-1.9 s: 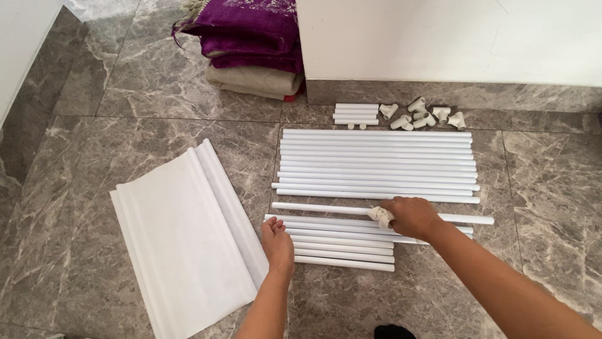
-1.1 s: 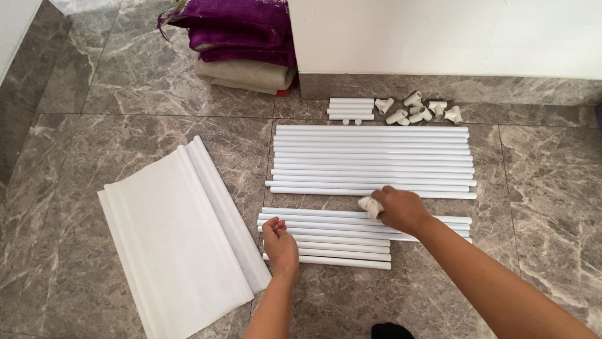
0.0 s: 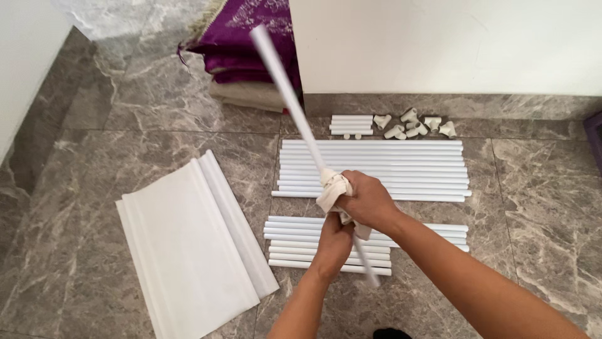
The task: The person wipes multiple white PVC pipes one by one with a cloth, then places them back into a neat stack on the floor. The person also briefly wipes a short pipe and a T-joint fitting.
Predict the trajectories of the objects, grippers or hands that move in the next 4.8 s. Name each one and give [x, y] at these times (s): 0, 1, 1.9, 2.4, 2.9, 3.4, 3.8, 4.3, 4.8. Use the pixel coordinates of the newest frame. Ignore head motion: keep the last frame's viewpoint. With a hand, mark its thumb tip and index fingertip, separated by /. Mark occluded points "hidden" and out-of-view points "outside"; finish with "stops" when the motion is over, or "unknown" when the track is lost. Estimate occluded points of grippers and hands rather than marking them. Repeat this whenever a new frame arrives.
cream cloth: [334, 191] [335, 167] [368, 207] [335, 210] [374, 218] [365, 223] [366, 213] [373, 210] [343, 188]
long white PVC pipe: [322, 169] [345, 148] [236, 194] [329, 204] [379, 214] [370, 218] stops
long white PVC pipe: [369, 196] [369, 196] [369, 196] [369, 196] [369, 196] [369, 196] [369, 196] [373, 204] [332, 173]
left hand: [353, 222]/[354, 206] [312, 189]/[338, 223] [200, 186]/[209, 191] [300, 198]/[306, 197] [315, 227]/[310, 215] [330, 239]/[324, 217] [324, 241]/[319, 218] [323, 234]/[320, 218] [350, 224]/[339, 206]
right hand: [331, 202]/[335, 189] [323, 174]/[328, 159] [381, 211]/[378, 199] [344, 219]/[338, 201] [383, 225]/[374, 206] [373, 231]/[366, 213] [374, 224]/[369, 206] [388, 216]/[386, 203] [344, 202]/[353, 190]

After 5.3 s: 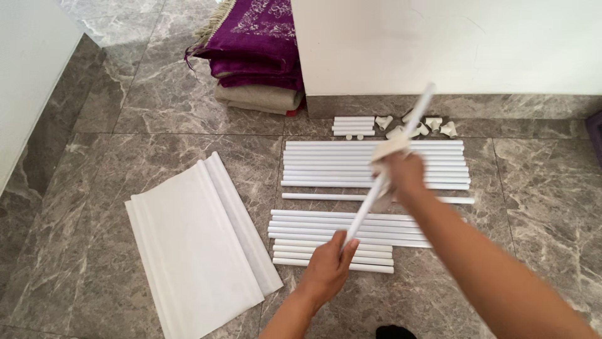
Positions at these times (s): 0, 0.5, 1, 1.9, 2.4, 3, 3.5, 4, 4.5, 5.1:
cream cloth: [390, 153] [346, 174] [345, 216] [375, 216] [379, 222] [383, 208] [373, 203] [322, 150] [209, 212] outside
long white PVC pipe: [384, 175] [355, 161] [270, 180] [367, 208] [369, 212] stops
long white PVC pipe: [378, 199] [378, 199] [378, 199] [378, 199] [378, 199] [374, 195] [359, 188] [275, 147] [192, 257] [496, 207]
left hand: [355, 240]/[349, 247] [341, 210]/[347, 223] [268, 173]/[275, 180] [330, 222]/[314, 207] [338, 234]/[326, 207] [338, 237]/[328, 209] [342, 224]/[328, 202] [295, 211]/[298, 193] [251, 258]/[247, 249] [363, 248]/[348, 262]
right hand: [391, 149]/[383, 156] [345, 172]/[349, 162] [355, 219]/[351, 211] [385, 222]/[378, 206] [389, 228]/[380, 212] [388, 217]/[389, 201] [380, 211]/[380, 195] [317, 147]/[310, 138] [238, 154]/[219, 175] outside

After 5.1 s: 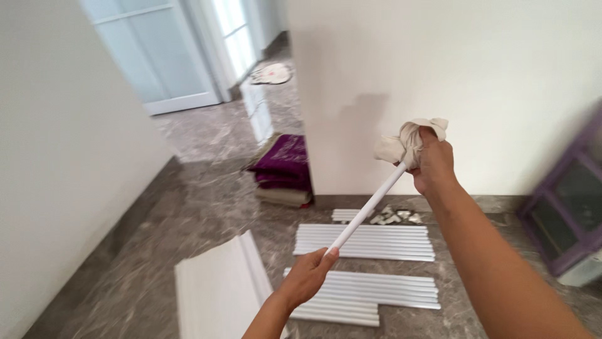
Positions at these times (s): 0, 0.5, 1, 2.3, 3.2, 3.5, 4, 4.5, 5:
cream cloth: [408, 143] [329, 176] [336, 235] [370, 278] [374, 266] [372, 272] [374, 275] [358, 224] [416, 175]
long white PVC pipe: [371, 205] [339, 156] [322, 214] [355, 258] stops
long white PVC pipe: [364, 255] [364, 255] [364, 255] [364, 255] [364, 255] [363, 261] [368, 266] [353, 208] [384, 203]
left hand: [336, 247]/[331, 265] [336, 193]/[346, 213] [310, 207]/[315, 212] [284, 273]/[276, 262] [284, 284]/[292, 276] [285, 283]/[291, 273] [295, 275]/[298, 267] [365, 255]/[367, 241] [350, 238]/[346, 249]
right hand: [423, 125]/[413, 130] [336, 168]/[336, 159] [347, 237]/[341, 228] [380, 283]/[367, 270] [380, 271]/[376, 259] [382, 273]/[375, 263] [380, 274]/[376, 266] [353, 227]/[356, 217] [418, 160]/[415, 164]

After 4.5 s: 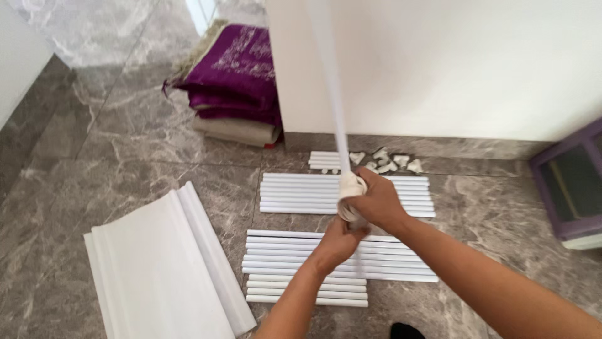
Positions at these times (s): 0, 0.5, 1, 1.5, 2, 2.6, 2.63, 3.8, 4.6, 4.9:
cream cloth: [351, 195] [452, 126] [367, 171] [347, 227] [396, 203] [363, 237] [365, 238] [359, 229] [367, 229] [356, 199]
long white PVC pipe: [344, 169] [404, 173] [385, 146] [309, 191] [258, 202] [341, 225] [343, 226] [341, 237] stops
long white PVC pipe: [347, 212] [347, 212] [347, 212] [347, 212] [347, 212] [347, 212] [347, 212] [347, 212] [354, 219] [332, 175]
left hand: [356, 233]/[358, 211] [342, 224]/[333, 236] [348, 202]/[360, 226] [308, 184]/[313, 189] [248, 192]/[254, 197] [263, 219]/[263, 226] [258, 220]/[258, 226] [254, 227]/[261, 234] [257, 223]/[252, 220] [323, 217]/[313, 200]
right hand: [345, 201]/[349, 184] [464, 100]/[454, 107] [361, 159]/[376, 144] [352, 233]/[353, 213] [393, 218]/[394, 198] [370, 241]/[357, 222] [372, 241]/[359, 223] [367, 232]/[363, 219] [374, 230]/[369, 216] [348, 209]/[358, 194]

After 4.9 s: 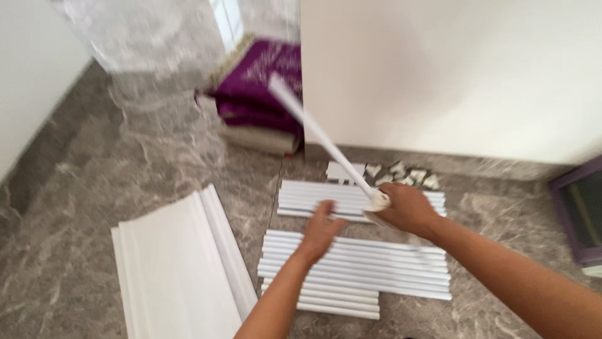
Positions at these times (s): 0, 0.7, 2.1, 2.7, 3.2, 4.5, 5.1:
cream cloth: [377, 204] [407, 167] [372, 218] [372, 212] [392, 239] [384, 236] [386, 226]
long white PVC pipe: [357, 179] [452, 165] [213, 175] [321, 181] [380, 226] [360, 233] [360, 233]
left hand: [344, 220]/[334, 203] [353, 232]/[334, 242] [198, 159]/[210, 160] [316, 164]/[320, 169] [310, 218]/[294, 207] [332, 245]/[322, 227] [331, 234]/[326, 221]
right hand: [369, 214]/[380, 199] [419, 151]/[399, 153] [379, 216]/[377, 207] [389, 220]/[372, 191] [400, 239]/[387, 226] [395, 237]/[391, 225] [400, 227]/[394, 216]

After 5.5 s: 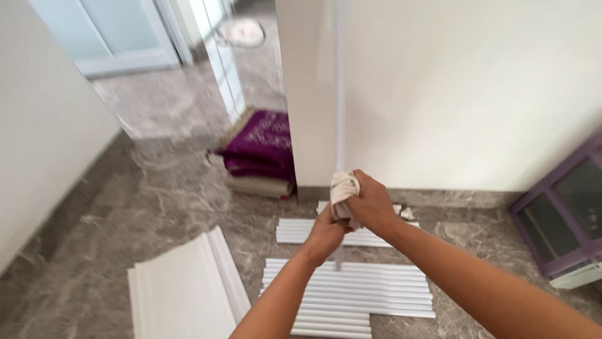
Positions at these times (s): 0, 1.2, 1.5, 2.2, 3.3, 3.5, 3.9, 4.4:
cream cloth: [343, 193] [340, 183] [328, 229] [404, 225] [374, 267] [370, 270] [364, 277] [372, 262]
long white PVC pipe: [340, 141] [363, 139] [286, 188] [207, 200] [364, 258] [360, 262] [353, 269] [350, 269]
left hand: [351, 215]/[353, 201] [351, 249]/[343, 250] [306, 203]/[310, 199] [179, 187]/[192, 192] [322, 259]/[310, 245] [335, 271]/[326, 255] [331, 282]/[324, 261] [331, 281]/[323, 264]
right hand: [344, 193]/[345, 187] [348, 168]/[349, 159] [333, 225]/[336, 211] [404, 225]/[404, 220] [382, 264]/[366, 254] [379, 268]/[364, 259] [372, 279]/[359, 266] [382, 264]/[374, 250]

